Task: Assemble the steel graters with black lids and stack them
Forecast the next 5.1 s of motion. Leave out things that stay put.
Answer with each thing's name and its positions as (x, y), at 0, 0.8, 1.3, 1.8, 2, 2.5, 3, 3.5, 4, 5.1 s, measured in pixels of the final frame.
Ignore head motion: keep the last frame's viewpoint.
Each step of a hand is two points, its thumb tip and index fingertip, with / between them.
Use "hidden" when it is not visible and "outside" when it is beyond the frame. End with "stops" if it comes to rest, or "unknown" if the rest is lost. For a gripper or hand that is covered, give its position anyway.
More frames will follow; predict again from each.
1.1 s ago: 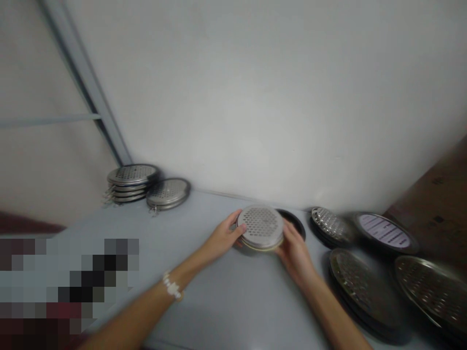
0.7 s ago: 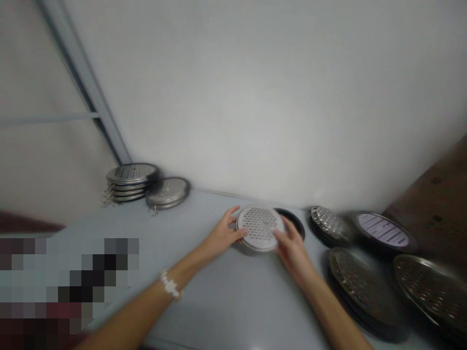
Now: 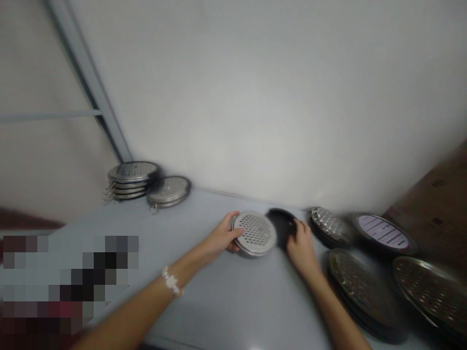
round steel grater assembly: (255, 233) (262, 241) (266, 234) (270, 233) (265, 228) hidden hidden hidden hidden hidden
round black lid: (282, 227) (275, 221) (278, 214) (280, 214) (277, 221) (266, 232) (269, 238) (263, 238) (262, 237) (265, 231)
small metal chain clip: hidden hidden hidden hidden hidden (222, 227) (228, 229) (233, 232) (226, 240) (249, 249)
left hand: (247, 228)/(241, 214) (250, 232)/(249, 221) (253, 228)/(242, 211) (258, 245)/(253, 214) (251, 226)/(249, 217) (248, 225)/(245, 255) (228, 230)/(229, 226) (235, 234)/(235, 235) (234, 229)/(235, 227) (257, 252)/(247, 244)
right hand: (289, 234)/(291, 218) (286, 225)/(283, 220) (291, 223)/(287, 219) (292, 223)/(283, 219) (295, 221)/(276, 224) (285, 225)/(284, 218) (281, 230)/(285, 222) (277, 232)/(277, 220) (267, 238)/(264, 231) (250, 250)/(248, 253)

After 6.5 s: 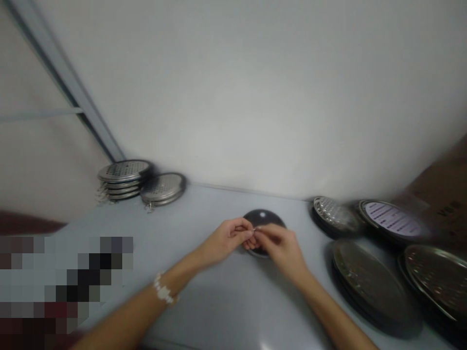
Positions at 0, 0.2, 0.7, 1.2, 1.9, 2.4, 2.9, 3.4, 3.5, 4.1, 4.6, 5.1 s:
left hand: (257, 233)/(254, 236) (259, 236)/(255, 238) (254, 236)/(253, 237) (254, 240)/(258, 242) (251, 241)/(257, 241) (247, 235)/(249, 238) (250, 239)/(250, 242) (248, 235)/(249, 239) (248, 235)/(250, 237) (252, 234)/(255, 237) (252, 236)/(254, 241) (255, 240)/(255, 242)

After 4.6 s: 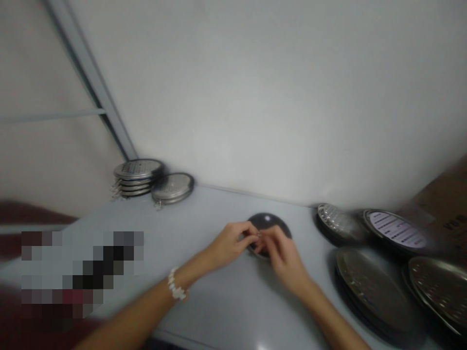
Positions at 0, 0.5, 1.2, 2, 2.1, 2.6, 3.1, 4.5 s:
small metal chain clip: (259, 235) (262, 236) (260, 233) (256, 235) (257, 236) (257, 236) (261, 239) (271, 253)
left hand: (258, 237)/(260, 243) (261, 241)/(260, 244) (259, 239)/(258, 240) (258, 236)/(257, 238) (259, 236)/(258, 236) (258, 237)/(257, 239) (261, 239)/(260, 236) (265, 251)/(271, 256)
right hand: (266, 236)/(259, 240) (269, 236)/(261, 240) (266, 236)/(260, 235) (261, 239)/(256, 238) (262, 238)/(257, 237) (259, 239)/(257, 240) (254, 244)/(257, 233) (276, 252)/(274, 259)

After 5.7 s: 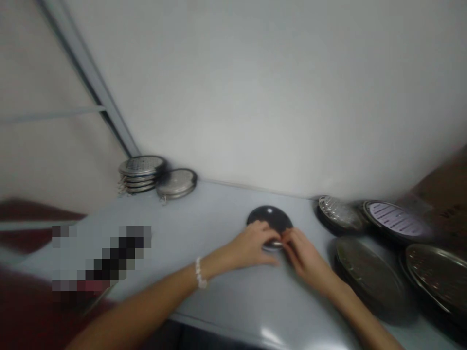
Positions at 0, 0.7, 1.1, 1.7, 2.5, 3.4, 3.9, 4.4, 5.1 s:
round steel grater assembly: hidden (192, 180) (175, 176) stops
round black lid: (269, 225) (209, 180) (194, 174) stops
flat perforated steel disc: (368, 274) (368, 274) (368, 274) (368, 274) (363, 264) (265, 217) (228, 207) (231, 211) (231, 210)
rimmed perforated steel plate: hidden hidden hidden (377, 273) (373, 268) (272, 221) (225, 210) stops
plain steel plate: hidden hidden hidden (377, 286) (370, 280) (285, 215) (271, 223) (281, 223) (250, 255)
round black lid: hidden hidden hidden (384, 301) (379, 296) (277, 234) (276, 240) (291, 236) (288, 214)
left hand: (279, 263)/(279, 243) (184, 180)/(184, 184) (169, 188)/(160, 187) (280, 213)/(280, 208) (343, 268)/(335, 243) (257, 212)/(251, 211) (218, 200)/(218, 200) (227, 203)/(226, 198) (237, 225)/(232, 198)
right hand: (285, 245)/(281, 248) (278, 236)/(271, 234) (271, 242)/(265, 246) (260, 249)/(259, 253) (245, 279)/(251, 278) (264, 240)/(267, 238) (293, 228)/(290, 219) (290, 210)/(289, 210) (267, 225)/(266, 231)

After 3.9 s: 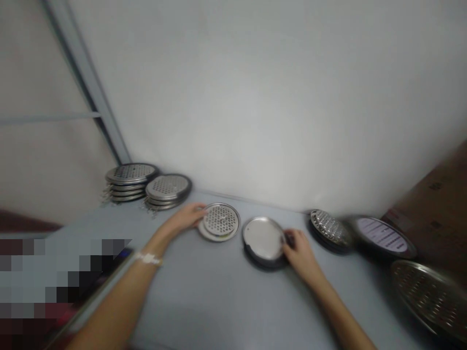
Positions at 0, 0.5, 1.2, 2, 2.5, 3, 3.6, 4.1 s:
flat perforated steel disc: (221, 220) (224, 224) (224, 223) (223, 214) (240, 229) (245, 215) (243, 219) (246, 265)
plain steel plate: (264, 238) (274, 238) (242, 273) (257, 270) (258, 272) (254, 283) (255, 277) (256, 274)
round black lid: (269, 257) (287, 252) (290, 226) stops
left hand: (210, 212)/(211, 212) (220, 216)/(219, 210) (229, 239)/(225, 211) (226, 215)/(224, 203) (242, 247)/(249, 214) (228, 230)/(257, 219) (239, 224)/(245, 218) (247, 244)/(247, 244)
right hand: (286, 243)/(283, 234) (283, 224)/(282, 224) (260, 240)/(258, 246) (273, 244)/(272, 252) (274, 245)/(273, 252) (269, 250)/(267, 258) (272, 248)/(269, 254) (275, 246)/(271, 251)

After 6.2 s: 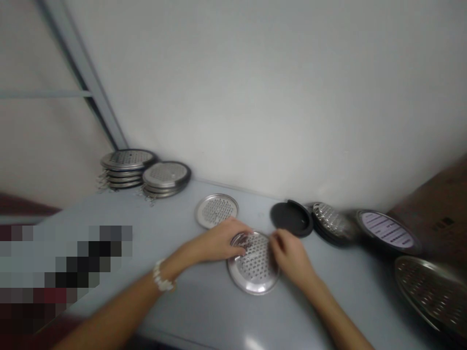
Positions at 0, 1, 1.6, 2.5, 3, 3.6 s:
plain steel plate: (254, 263) (254, 263) (254, 262) (252, 257) (253, 254) (252, 252)
left hand: (247, 252)/(255, 236) (249, 271)/(254, 242) (249, 266)/(256, 236) (245, 257)/(251, 237) (249, 276)/(258, 238) (250, 277)/(263, 231)
right hand: (273, 237)/(271, 244) (271, 245)/(270, 243) (274, 242)/(270, 242) (264, 247)/(269, 242) (259, 269)/(263, 240) (257, 267)/(262, 244)

